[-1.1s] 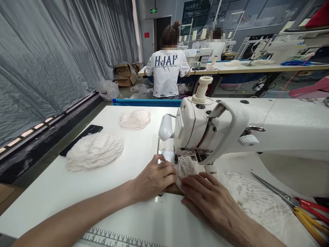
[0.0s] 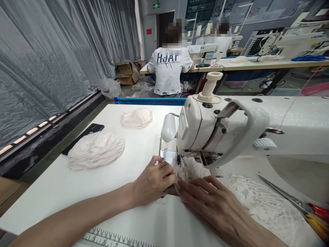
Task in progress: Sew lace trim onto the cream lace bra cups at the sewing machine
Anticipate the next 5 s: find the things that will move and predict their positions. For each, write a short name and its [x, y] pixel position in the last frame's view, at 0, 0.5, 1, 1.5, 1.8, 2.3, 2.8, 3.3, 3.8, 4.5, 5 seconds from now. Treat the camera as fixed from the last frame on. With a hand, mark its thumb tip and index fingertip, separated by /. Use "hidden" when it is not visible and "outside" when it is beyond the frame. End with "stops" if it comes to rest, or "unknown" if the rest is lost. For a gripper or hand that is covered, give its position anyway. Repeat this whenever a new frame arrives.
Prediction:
cream lace bra cup: [190, 172] [191, 172] [189, 172] [190, 171] [192, 174] [192, 172] [190, 166] [185, 209] hidden outside outside
left hand: [169, 175]/[175, 180] [171, 180]/[184, 180] [173, 175]/[184, 171] [173, 172]/[183, 169] [174, 174]/[183, 171] [174, 173]/[183, 171] [166, 167]/[177, 165] [180, 231]/[183, 183] unknown
right hand: [193, 198]/[179, 194] [191, 218]/[185, 189] [187, 195]/[186, 169] [193, 215]/[188, 186] [195, 226]/[199, 206] [193, 222]/[197, 202] [194, 196]/[190, 178] [210, 219]/[205, 219] unknown

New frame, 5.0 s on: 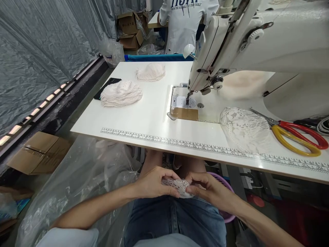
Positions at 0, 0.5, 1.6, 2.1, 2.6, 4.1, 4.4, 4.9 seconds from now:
cream lace bra cup: [179, 187] [178, 189] [178, 189] [173, 187] [178, 186] [181, 188] [181, 185] [177, 181]
left hand: [182, 196]/[183, 185] [180, 190]/[178, 187] [180, 188]/[178, 189] [174, 186]/[166, 183] [173, 181]/[164, 178] [180, 185]/[177, 185] [179, 183]/[177, 183] [179, 181]/[174, 179]
right hand: [185, 188]/[187, 193] [181, 189]/[180, 183] [179, 186]/[181, 186] [183, 194]/[184, 197] [191, 195]/[192, 200] [184, 199]/[188, 197] [178, 183]/[184, 189] [179, 176]/[185, 186]

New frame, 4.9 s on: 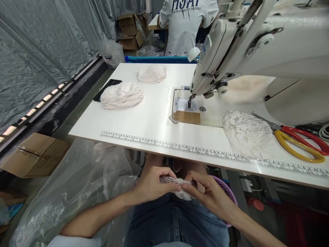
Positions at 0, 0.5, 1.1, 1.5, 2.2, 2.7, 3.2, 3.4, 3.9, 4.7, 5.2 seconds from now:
cream lace bra cup: [180, 187] [172, 122] [172, 121] [171, 120] [182, 117] [177, 109] [173, 101] [173, 100] [172, 101] [181, 106] [186, 159]
left hand: [182, 188]/[177, 185] [191, 106]/[186, 108] [189, 108]/[187, 110] [188, 109]/[188, 109] [189, 111]/[187, 111] [185, 105]/[190, 106] unknown
right hand: [182, 183]/[189, 193] [186, 112]/[197, 119] [204, 113]/[193, 114] [198, 119]/[190, 119] [197, 119]/[189, 113] [194, 122]/[190, 112] [198, 119]/[192, 116] [198, 121]/[192, 115] [196, 122]/[192, 116] [198, 117]/[192, 112] [191, 161]/[196, 161]

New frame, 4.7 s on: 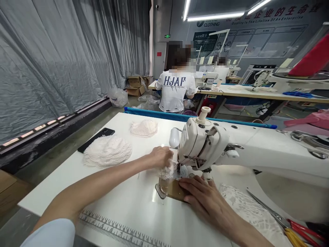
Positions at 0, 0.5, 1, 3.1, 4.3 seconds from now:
cream lace bra cup: [169, 168] outside outside hidden outside
cream lace bra cup: [247, 211] [247, 211] [247, 211] outside outside
left hand: [171, 165]/[169, 162] outside unknown
right hand: [186, 194]/[179, 183] outside unknown

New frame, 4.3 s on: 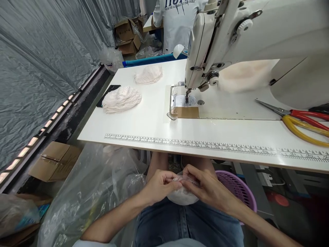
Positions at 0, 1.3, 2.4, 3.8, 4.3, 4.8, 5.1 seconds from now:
cream lace bra cup: [181, 190] [180, 196] [168, 197] [176, 199] [173, 192] stops
cream lace bra cup: [184, 191] [182, 197] [170, 197] [178, 200] [174, 193] stops
left hand: [186, 184]/[184, 187] [181, 200]/[177, 200] [165, 193]/[161, 194] [167, 197]/[164, 199] [171, 191]/[167, 192] [174, 192]/[169, 193] [176, 201]/[174, 195]
right hand: [183, 180]/[186, 183] [184, 196]/[187, 200] [185, 196]/[183, 189] [184, 200]/[183, 203] [186, 199]/[185, 200] [183, 199]/[184, 199] [184, 199]/[184, 202]

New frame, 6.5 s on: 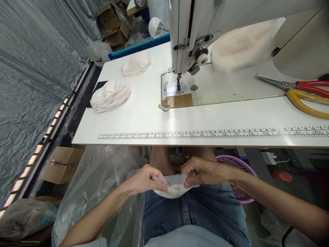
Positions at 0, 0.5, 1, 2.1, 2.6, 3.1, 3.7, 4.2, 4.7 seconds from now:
cream lace bra cup: [173, 187] [173, 187] [173, 188] [171, 158] [173, 136] [142, 117] [142, 117] [142, 117] [154, 118]
cream lace bra cup: [175, 188] [175, 188] [175, 189] [178, 159] [196, 139] [227, 130] [199, 138] [195, 138] [201, 130]
left hand: [170, 191]/[168, 189] [170, 192]/[169, 189] [170, 191]/[168, 189] [173, 151]/[164, 154] [170, 107]/[158, 119] [209, 150]/[217, 133] [175, 134]/[177, 139] [179, 135]/[192, 128] [144, 107]/[156, 99]
right hand: [185, 188]/[184, 190] [184, 187]/[184, 188] [184, 185]/[184, 188] [206, 139]/[194, 149] [238, 97]/[222, 117] [263, 111]/[257, 124] [219, 124]/[215, 127] [198, 126]/[194, 118] [208, 120]/[205, 109]

